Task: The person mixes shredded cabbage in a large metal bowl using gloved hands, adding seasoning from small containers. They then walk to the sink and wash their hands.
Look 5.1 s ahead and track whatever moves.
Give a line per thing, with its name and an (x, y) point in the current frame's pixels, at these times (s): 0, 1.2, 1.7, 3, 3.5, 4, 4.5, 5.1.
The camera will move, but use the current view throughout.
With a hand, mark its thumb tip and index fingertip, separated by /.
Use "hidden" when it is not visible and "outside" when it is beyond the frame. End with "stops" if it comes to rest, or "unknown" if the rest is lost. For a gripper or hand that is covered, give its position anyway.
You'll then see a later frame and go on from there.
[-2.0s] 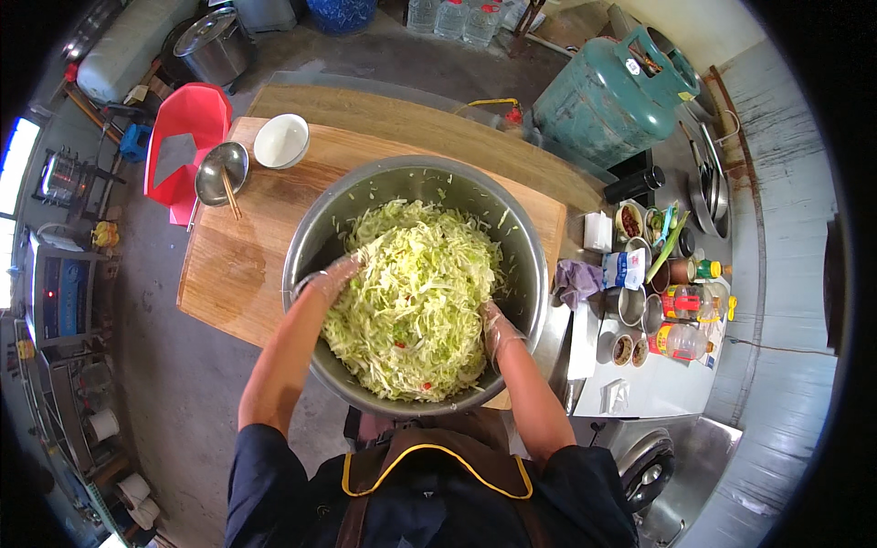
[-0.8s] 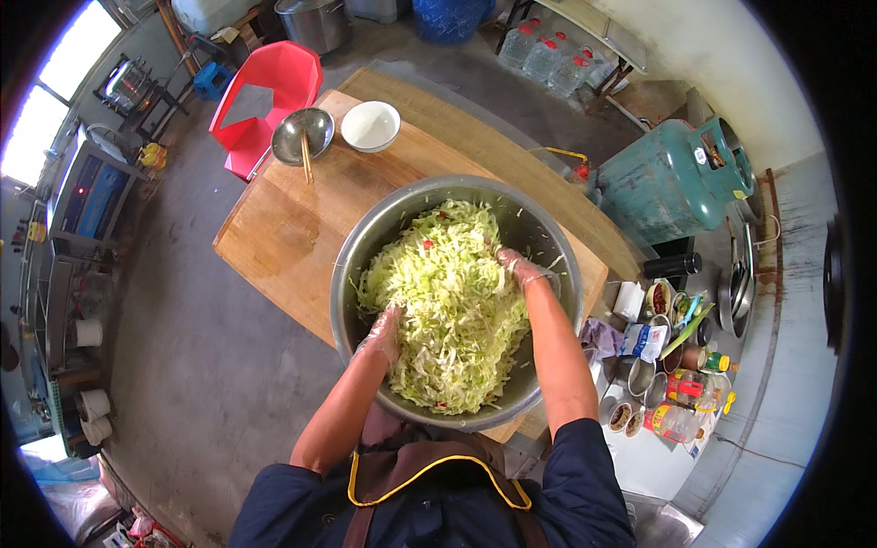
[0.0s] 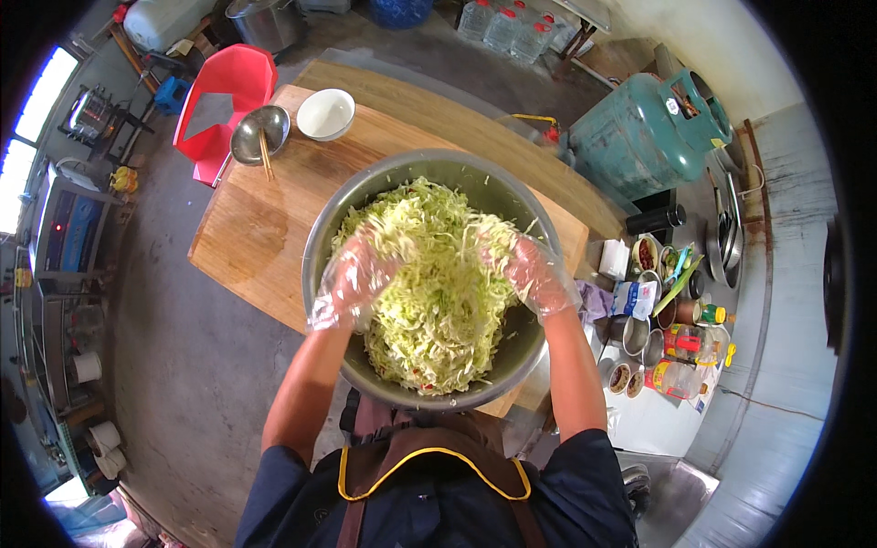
left hand: (358, 241)/(374, 232) (365, 304)/(352, 286) (377, 281)/(391, 282) (394, 257)/(397, 258) (384, 250)/(374, 238) (384, 312)/(393, 315) (405, 307)/(400, 283) (378, 303)/(380, 293)
right hand: (495, 255)/(485, 235) (460, 210)/(444, 194) (451, 235)/(444, 226) (467, 287)/(462, 281) (501, 277)/(499, 252) (462, 320)/(445, 325) (467, 314)/(461, 294) (495, 303)/(499, 281)

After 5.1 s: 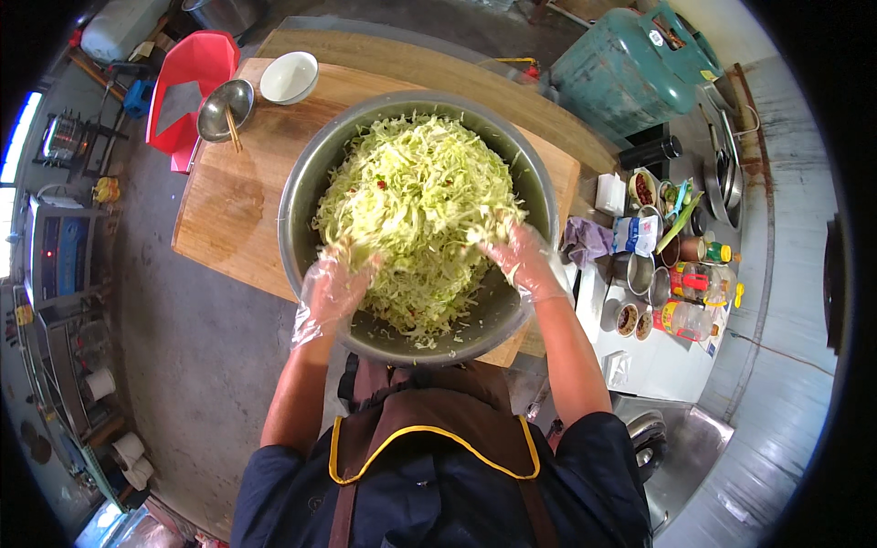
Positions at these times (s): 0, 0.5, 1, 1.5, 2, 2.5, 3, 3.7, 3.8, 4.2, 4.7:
left hand: (364, 255)/(366, 246) (404, 297)/(413, 284) (394, 233)/(390, 209) (343, 233)/(332, 230) (360, 244)/(354, 229) (325, 230)/(313, 228) (298, 223)/(301, 219) (329, 224)/(316, 218) (335, 234)/(322, 225) (332, 250)/(325, 238) (319, 250)/(317, 238)
right hand: (489, 244)/(492, 222) (440, 288)/(433, 284) (459, 235)/(464, 188) (496, 192)/(509, 176) (460, 231)/(466, 201) (427, 132)/(431, 136) (334, 230)/(333, 224) (484, 291)/(490, 291) (463, 310)/(467, 306) (470, 322)/(467, 318) (400, 288)/(384, 266)

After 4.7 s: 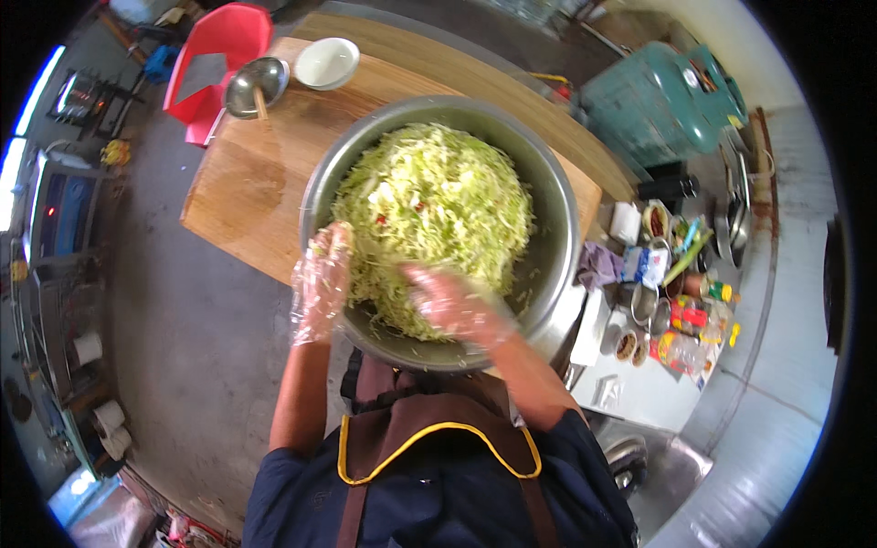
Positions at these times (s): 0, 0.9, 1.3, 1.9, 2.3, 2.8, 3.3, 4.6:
left hand: (346, 244)/(344, 231) (276, 245)/(306, 245) (321, 244)/(340, 246) (348, 247)/(342, 240) (396, 274)/(401, 271) (413, 269)/(406, 251) (394, 198)/(395, 195) (407, 256)/(410, 243)
right hand: (422, 293)/(408, 269) (366, 304)/(368, 297) (482, 326)/(469, 321) (476, 262)/(478, 226) (472, 287)/(475, 278) (486, 271)/(487, 257) (505, 205)/(500, 190) (490, 246)/(487, 226)

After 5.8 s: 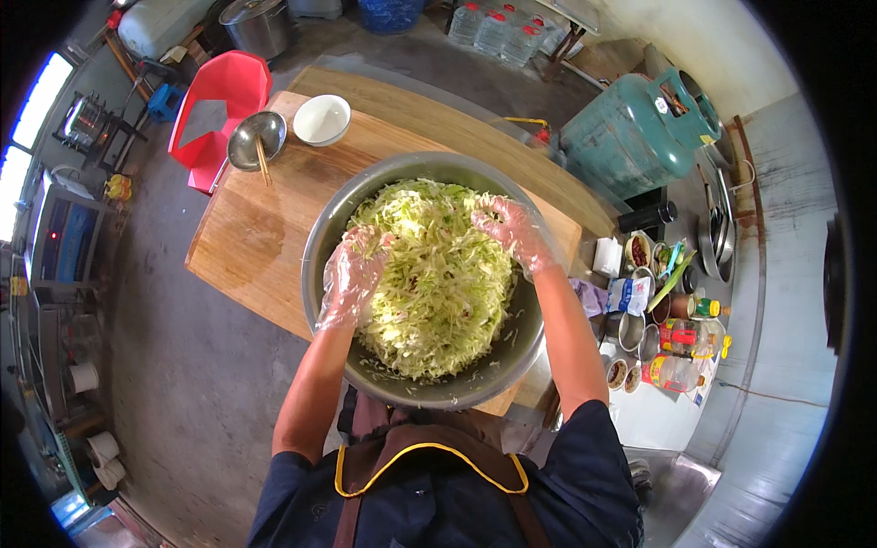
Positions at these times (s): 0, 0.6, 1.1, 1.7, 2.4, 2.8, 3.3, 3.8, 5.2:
left hand: (377, 244)/(370, 228) (420, 207)/(419, 209) (413, 256)/(430, 236) (428, 315)/(419, 277) (430, 325)/(439, 296) (446, 347)/(442, 297) (412, 275)/(446, 271) (396, 268)/(437, 269) (473, 364)/(487, 320)
right hand: (473, 220)/(479, 206) (436, 205)/(440, 201) (480, 296)/(482, 264) (456, 290)/(454, 263) (442, 317)/(428, 300) (461, 307)/(452, 299) (466, 314)/(463, 298) (438, 323)/(437, 292) (523, 266)/(465, 257)

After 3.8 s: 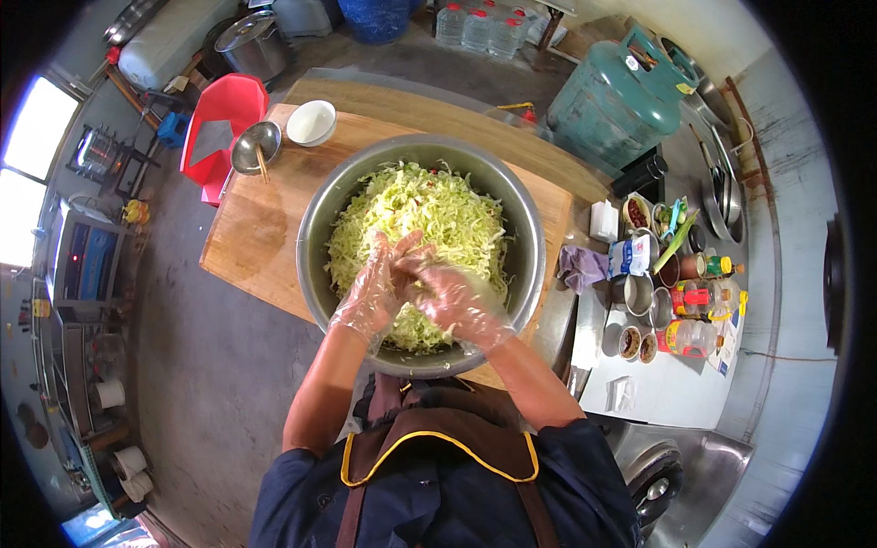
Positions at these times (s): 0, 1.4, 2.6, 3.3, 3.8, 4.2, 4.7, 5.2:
left hand: (376, 231)/(420, 235) (460, 322)/(466, 273) (443, 305)/(456, 271) (446, 308)/(450, 273) (406, 284)/(397, 246) (425, 295)/(418, 260) (420, 302)/(433, 270) (435, 315)/(435, 280)
right hand: (419, 278)/(416, 251) (495, 218)/(445, 221) (442, 239)/(442, 221) (479, 195)/(433, 203) (440, 245)/(449, 215) (440, 267)/(446, 220) (456, 314)/(437, 285) (462, 330)/(439, 306)

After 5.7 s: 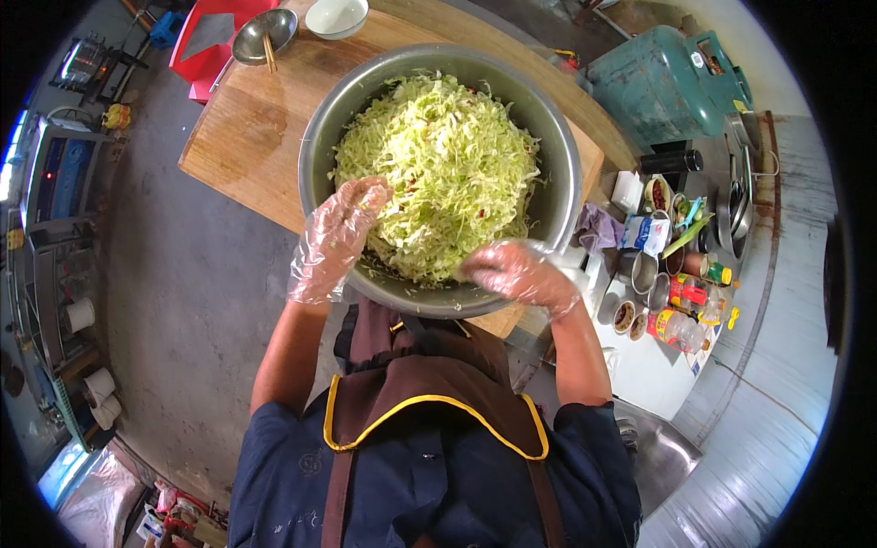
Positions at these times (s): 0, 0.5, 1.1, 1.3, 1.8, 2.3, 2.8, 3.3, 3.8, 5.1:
left hand: (383, 196)/(383, 189) (384, 196)/(385, 185) (340, 187)/(389, 180) (323, 189)/(399, 178) (384, 181)/(426, 183) (441, 238)/(450, 195) (466, 250)/(475, 220) (373, 259)/(360, 202) (136, 316)/(147, 293) (90, 395)/(93, 390)
right hand: (478, 277)/(468, 270) (452, 288)/(436, 270) (450, 292)/(437, 275) (428, 280)/(405, 260) (448, 217)/(442, 183) (479, 199)/(472, 171) (484, 211)/(467, 197) (487, 162)/(501, 128) (86, 296)/(90, 304) (68, 403)/(77, 407)

